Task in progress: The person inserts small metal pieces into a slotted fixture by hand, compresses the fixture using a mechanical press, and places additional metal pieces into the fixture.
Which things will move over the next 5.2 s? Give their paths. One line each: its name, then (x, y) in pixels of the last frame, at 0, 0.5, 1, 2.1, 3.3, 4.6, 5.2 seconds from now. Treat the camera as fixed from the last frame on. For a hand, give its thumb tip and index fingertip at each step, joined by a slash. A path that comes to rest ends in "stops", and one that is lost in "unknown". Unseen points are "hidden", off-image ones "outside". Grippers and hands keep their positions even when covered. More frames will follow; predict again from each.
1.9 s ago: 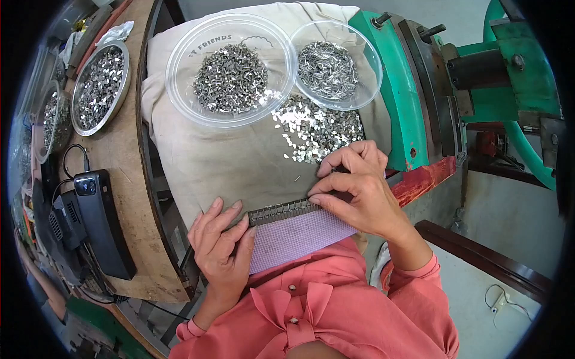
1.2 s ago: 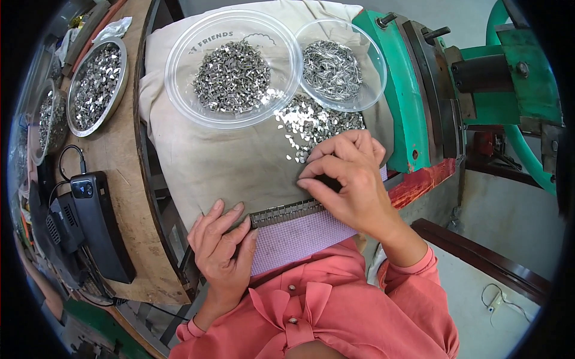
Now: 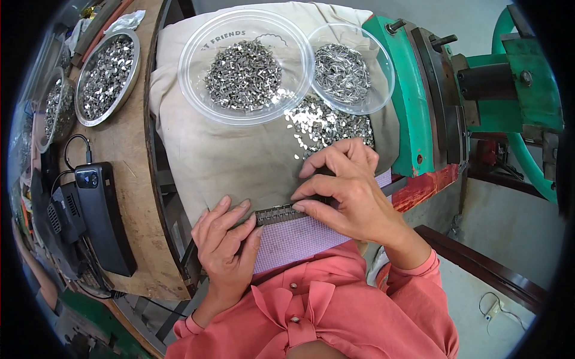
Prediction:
slotted metal fixture bar: (287, 213) (279, 215) (287, 213) (290, 215) (281, 227) (291, 209) (290, 207)
small thin metal pin: (292, 204) (280, 206) (294, 207) hidden hidden hidden hidden
left hand: (255, 232)/(251, 222) (256, 233)/(253, 221) (256, 233)/(253, 222) (260, 235)/(251, 221) (267, 241)/(258, 233) (257, 233)/(246, 218) (258, 225)/(247, 212)
right hand: (303, 210)/(303, 198) (291, 211)/(292, 203) (303, 213)/(306, 202) (314, 202)/(312, 192) (281, 206)/(286, 200) (349, 174)/(349, 166) (345, 205)/(347, 196)

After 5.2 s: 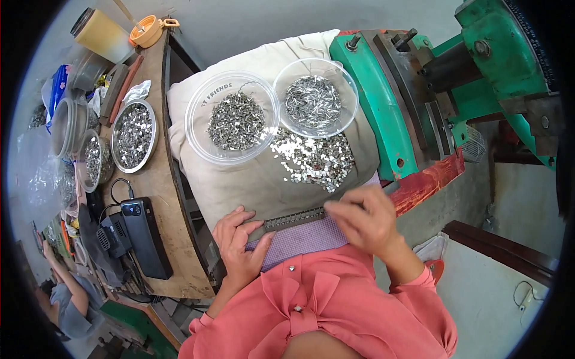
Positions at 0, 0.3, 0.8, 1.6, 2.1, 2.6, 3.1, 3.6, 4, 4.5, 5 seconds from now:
flat dark metal cover strip: (390, 188) (390, 188) (390, 188) (376, 196) (375, 196) (365, 194) stops
right hand: (335, 213)/(331, 205) (320, 231)/(308, 221) (324, 228)/(312, 219) (387, 197)/(397, 180) (390, 197)/(396, 186) (301, 232)/(295, 226) (294, 210)/(292, 206) (307, 189)/(295, 186) (304, 193)/(295, 189) stops

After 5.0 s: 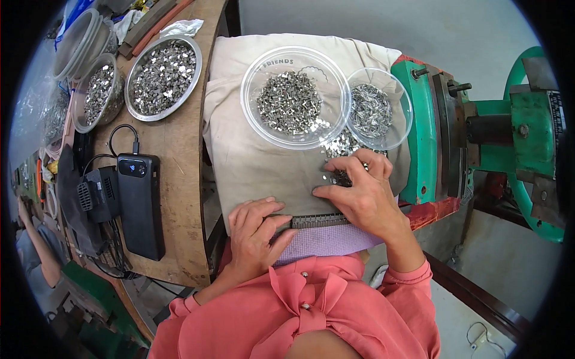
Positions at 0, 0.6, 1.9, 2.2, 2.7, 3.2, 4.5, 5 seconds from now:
slotted metal fixture bar: (320, 221) (300, 222) (315, 222) (314, 222) (315, 220) (316, 221) (319, 219) (313, 220)
small shiny metal piece: (313, 193) (306, 224) hidden hidden hidden hidden hidden hidden
right hand: (333, 197)/(326, 193) (316, 230)/(315, 224) (384, 220)/(390, 215) (391, 220)/(396, 217) (380, 222)/(386, 218) (332, 237)/(336, 233) (335, 192)/(332, 185) (323, 204)/(324, 199)

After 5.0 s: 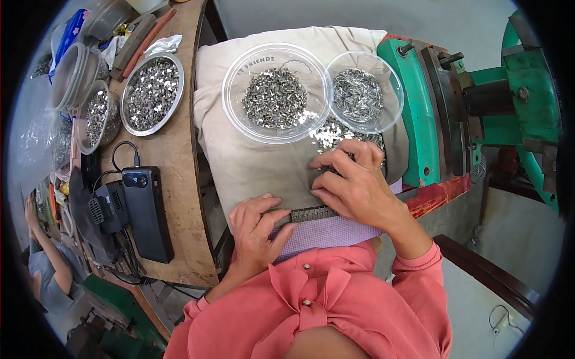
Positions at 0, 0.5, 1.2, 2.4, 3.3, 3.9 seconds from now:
slotted metal fixture bar: (316, 213) (303, 215) (305, 214) (306, 213) (300, 213) (318, 211)
right hand: (323, 195)/(323, 190) (319, 222)/(319, 217) (322, 223)/(322, 216) (319, 211)/(322, 205) (312, 212)/(315, 206) (325, 185)/(326, 180)

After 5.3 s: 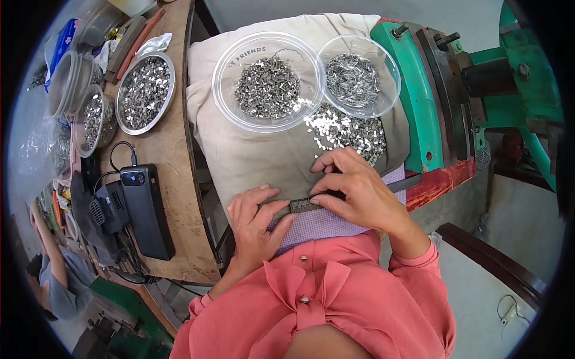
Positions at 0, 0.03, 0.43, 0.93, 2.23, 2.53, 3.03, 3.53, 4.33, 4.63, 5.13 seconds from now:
slotted metal fixture bar: (305, 205) (306, 205) (304, 205) (317, 203) (318, 202) (317, 201) (314, 202) (297, 204) (317, 199) (317, 215) (337, 207)
flat dark metal cover strip: (402, 184) (402, 184) (402, 184) (402, 184) (399, 185) (398, 187) (368, 198) (335, 204) (324, 207) (325, 213) (355, 210)
left hand: (293, 218)/(284, 205) (292, 219)/(284, 204) (291, 218)/(282, 204) (290, 220)/(283, 209) (287, 218)/(281, 208) (287, 218)/(281, 208) (288, 218)/(282, 207) (288, 217)/(280, 204) (287, 213)/(279, 213) (288, 224)/(278, 213) (301, 216)/(306, 203)
right hand: (318, 201)/(320, 192) (317, 201)/(320, 192) (317, 200)/(321, 195) (355, 198)/(357, 190) (398, 199)/(406, 181) (400, 198)/(407, 183) (371, 206)/(379, 188) (349, 210)/(352, 193) (342, 209)/(348, 187) (343, 216)/(350, 200) (358, 213)/(367, 200)

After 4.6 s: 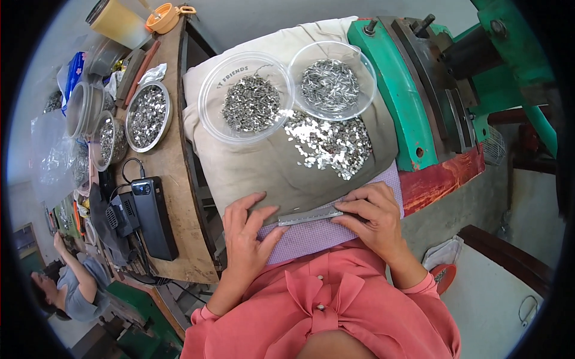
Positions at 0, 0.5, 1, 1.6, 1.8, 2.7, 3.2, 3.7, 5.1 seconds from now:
slotted metal fixture bar: (309, 219) (326, 210) (459, 155) (454, 164) (449, 146) (440, 128) (434, 123) (434, 115) (429, 96)
flat dark metal cover strip: (309, 215) (339, 210) (479, 160) (476, 167) (471, 148) (461, 126) (453, 120) (449, 113) (438, 93)
left hand: (283, 228)/(272, 217) (293, 220)/(294, 206) (440, 134)/(451, 125) (447, 137)/(449, 130) (433, 143)/(443, 131) (422, 145)/(443, 123) (421, 158)/(423, 86) (423, 143)/(422, 81) (426, 111)/(420, 53)
right hand: (336, 220)/(341, 203) (350, 215)/(358, 202) (455, 177)/(470, 174) (445, 184)/(457, 180) (442, 163)/(454, 160) (449, 113)/(445, 114) (554, 176)/(557, 168) unknown

